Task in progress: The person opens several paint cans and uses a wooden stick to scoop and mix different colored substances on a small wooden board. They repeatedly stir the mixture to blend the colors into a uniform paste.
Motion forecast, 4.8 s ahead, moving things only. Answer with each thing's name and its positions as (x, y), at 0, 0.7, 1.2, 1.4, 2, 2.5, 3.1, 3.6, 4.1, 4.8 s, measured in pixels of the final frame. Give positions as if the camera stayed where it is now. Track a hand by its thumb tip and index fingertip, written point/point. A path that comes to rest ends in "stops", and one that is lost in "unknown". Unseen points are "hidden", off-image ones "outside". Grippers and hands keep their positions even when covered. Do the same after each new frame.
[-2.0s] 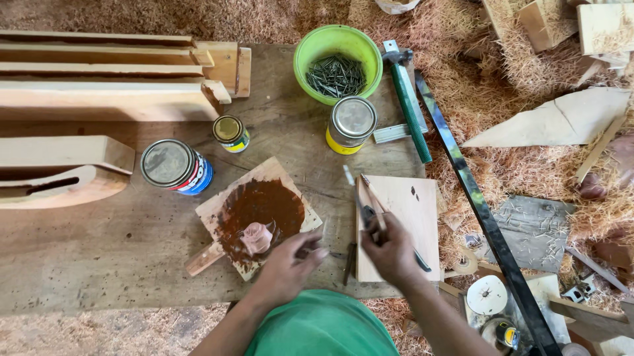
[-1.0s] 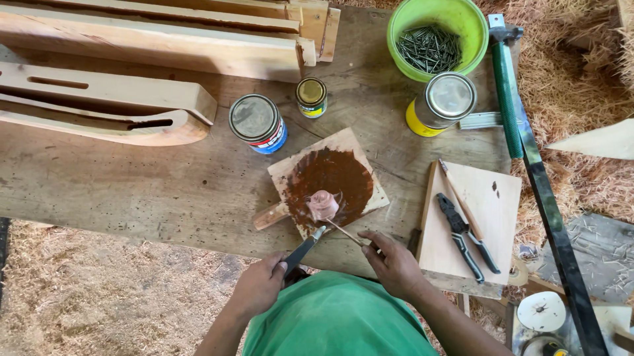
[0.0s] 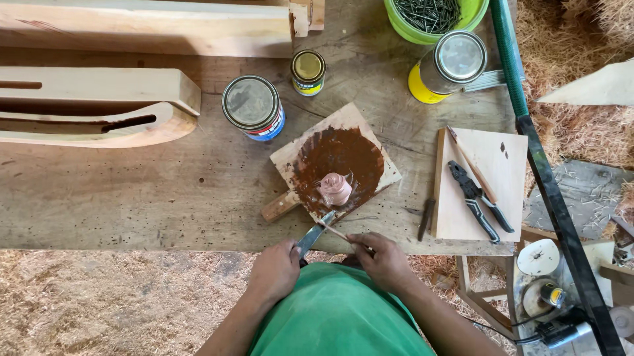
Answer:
dark metal knife blade: (310, 239) (312, 240) (310, 240) (311, 240) (310, 238) (311, 238) (311, 244) (309, 244) (306, 246) (288, 236)
wooden mixing stick: (341, 234) (343, 231) (344, 234) (339, 244) (349, 226) (361, 221) (351, 227) (343, 233) (346, 230) (356, 215)
left hand: (299, 249)/(294, 254) (300, 251)/(295, 257) (299, 250)/(295, 255) (299, 250)/(295, 256) (297, 250)/(294, 253) (303, 257)/(306, 266) (304, 255)/(311, 268) (302, 256)/(310, 268) (302, 253)/(310, 265) (279, 251)/(292, 257)
right hand: (356, 249)/(351, 241) (357, 247)/(354, 238) (360, 248)/(355, 241) (357, 254)/(352, 243) (364, 240)/(359, 234) (374, 234)/(373, 224) (354, 248)/(352, 241) (355, 244)/(355, 236) (358, 241)/(358, 234) (368, 230)/(368, 222)

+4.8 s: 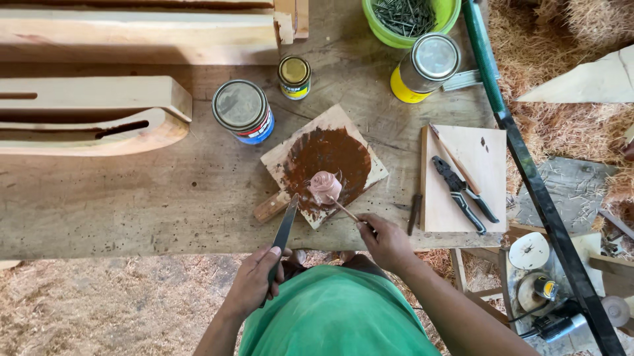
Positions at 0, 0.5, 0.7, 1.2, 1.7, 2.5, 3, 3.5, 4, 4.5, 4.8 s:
dark metal knife blade: (282, 235) (325, 206) (358, 187) (411, 163) (480, 164) (474, 166) stops
wooden mixing stick: (349, 214) (347, 218) (356, 219) (378, 220) (378, 220) (378, 220) (352, 220) (341, 215) (333, 217) (338, 214) (340, 211)
small yellow and green paint can: (294, 78) (294, 78) (294, 78) (294, 78) (294, 78) (314, 83) (232, 186) (234, 182) (234, 180) (229, 177) (222, 178)
small round gold lid: (293, 70) (293, 70) (293, 70) (293, 70) (293, 70) (311, 78) (228, 185) (231, 180) (231, 178) (218, 174) (208, 168)
left hand: (274, 251)/(287, 256) (316, 229)/(309, 213) (354, 205)/(346, 185) (408, 173)/(404, 170) (381, 153)/(374, 144) (321, 100)/(304, 46) (240, 204)/(223, 153) (242, 196)/(231, 154) (237, 194)/(230, 160) (230, 191)/(228, 160) (211, 182)/(213, 180)
right hand: (361, 227)/(361, 220) (360, 228)/(361, 220) (362, 228)/(363, 220) (419, 196)/(410, 189) (487, 181)/(485, 175) (405, 217)/(404, 210) (367, 233)/(366, 223) (354, 231)/(356, 222) (341, 232)/(347, 224) (345, 229)/(352, 223) (348, 228)/(352, 223)

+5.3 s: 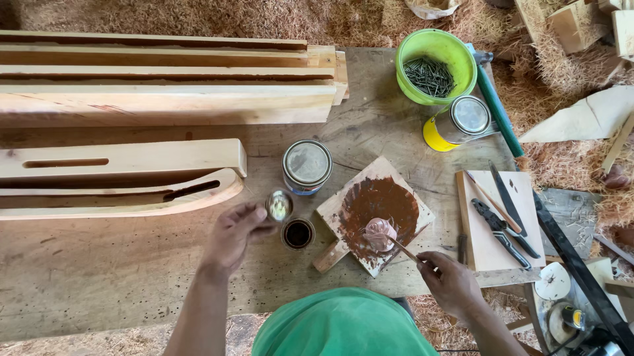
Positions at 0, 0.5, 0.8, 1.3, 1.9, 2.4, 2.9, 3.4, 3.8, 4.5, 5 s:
wooden mixing stick: (406, 251) (404, 249) (404, 251) (410, 250) (403, 255) (379, 250) (383, 262) (395, 260) (398, 266) (409, 259) (421, 248)
small yellow and green paint can: (298, 233) (298, 233) (298, 233) (300, 239) (337, 246) (353, 244) (366, 251) (367, 245) (371, 244) (386, 239) (361, 237)
small round gold lid: (279, 206) (296, 171) stops
left hand: (263, 212)/(270, 208) (274, 188)/(282, 188) (281, 251)/(272, 213) (311, 254)/(288, 219) (335, 265)/(330, 223) (347, 266)/(354, 223) (356, 266)/(378, 239) (356, 263)/(367, 223) (360, 261)/(376, 225) (384, 263)/(382, 218) (363, 260)/(352, 217)
right hand: (419, 267)/(419, 260) (421, 266)/(421, 263) (419, 267)/(419, 259) (424, 265)/(423, 253) (423, 270)/(418, 258) (396, 265)/(390, 256) (387, 265)/(383, 261) (413, 271)/(408, 265) (418, 276)/(414, 271) (431, 280)/(428, 271) (429, 263)/(428, 252)

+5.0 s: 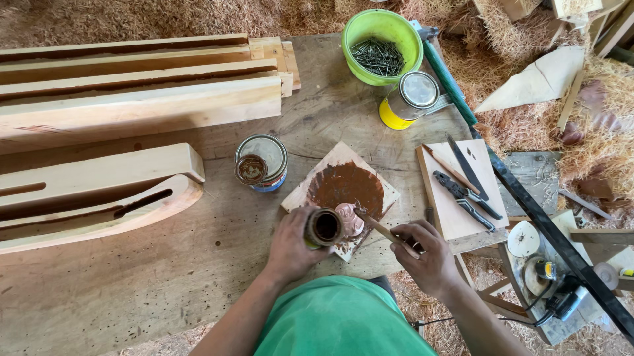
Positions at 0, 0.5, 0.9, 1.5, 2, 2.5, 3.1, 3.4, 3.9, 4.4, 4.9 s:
wooden mixing stick: (384, 231) (365, 238) (372, 233) (375, 240) (378, 232) (385, 237) (382, 238) (379, 241) (386, 221) (372, 223) (383, 237)
small yellow and green paint can: (324, 228) (253, 229) (247, 227) stops
wooden mixing board with handle: (341, 198) (341, 198) (341, 198) (346, 209) (343, 209) (340, 210) (338, 210) (338, 207) (340, 203) (342, 198) (342, 197)
left hand: (331, 251)/(315, 210) (274, 239)/(234, 216) (287, 268)/(270, 260) (330, 271)/(321, 243) (328, 248)/(321, 253) (327, 247)/(318, 256) (327, 247)/(318, 253) (326, 247)/(317, 250) (326, 246)/(318, 250) (328, 244)/(319, 251) (321, 245)/(321, 248)
right hand: (393, 245)/(393, 234) (373, 248)/(371, 238) (385, 246)/(383, 236) (388, 247)/(390, 247) (390, 241)/(392, 240) (394, 242)/(398, 245) (391, 241)/(393, 239) (386, 241)/(393, 241) (392, 226)/(401, 228) (387, 231)/(393, 238) (387, 239)/(391, 239)

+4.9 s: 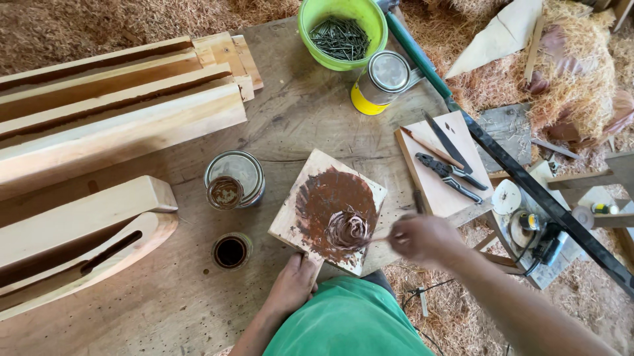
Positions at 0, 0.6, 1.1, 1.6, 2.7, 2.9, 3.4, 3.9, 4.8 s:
wooden mixing stick: (375, 239) (366, 240) (378, 214) (373, 239) (369, 235) (368, 224) (376, 222) (385, 230) (380, 222)
wooden mixing board with handle: (328, 212) (329, 213) (326, 211) (328, 213) (331, 211) (330, 211) (330, 218) (330, 221) (337, 224)
left hand: (312, 257)/(313, 257) (313, 261)/(309, 256) (312, 261)/(309, 261) (312, 261)/(308, 256) (314, 263)/(310, 264) (314, 264)/(310, 263) (317, 267)/(311, 262) (319, 268)/(313, 270) (330, 274)/(326, 278)
right hand: (380, 241)/(385, 239) (376, 239)/(379, 234) (383, 226)/(390, 227) (377, 240)/(378, 237) (379, 240)/(382, 238) (385, 229)/(387, 232) (383, 230)/(387, 230) (393, 238)/(399, 241) (395, 224)/(398, 222)

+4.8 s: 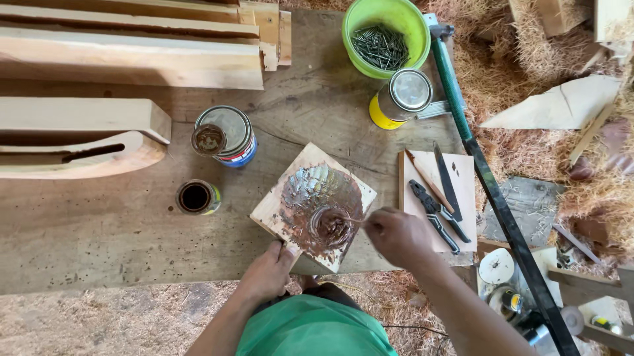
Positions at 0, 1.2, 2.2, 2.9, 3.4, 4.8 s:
wooden mixing stick: (354, 221) (345, 232) (359, 226) (345, 243) (343, 247) (335, 244)
right hand: (365, 227)/(371, 227) (358, 231)/(367, 238) (361, 237)/(368, 242) (355, 248)/(364, 254) (354, 248)/(366, 252) (348, 246)/(359, 251)

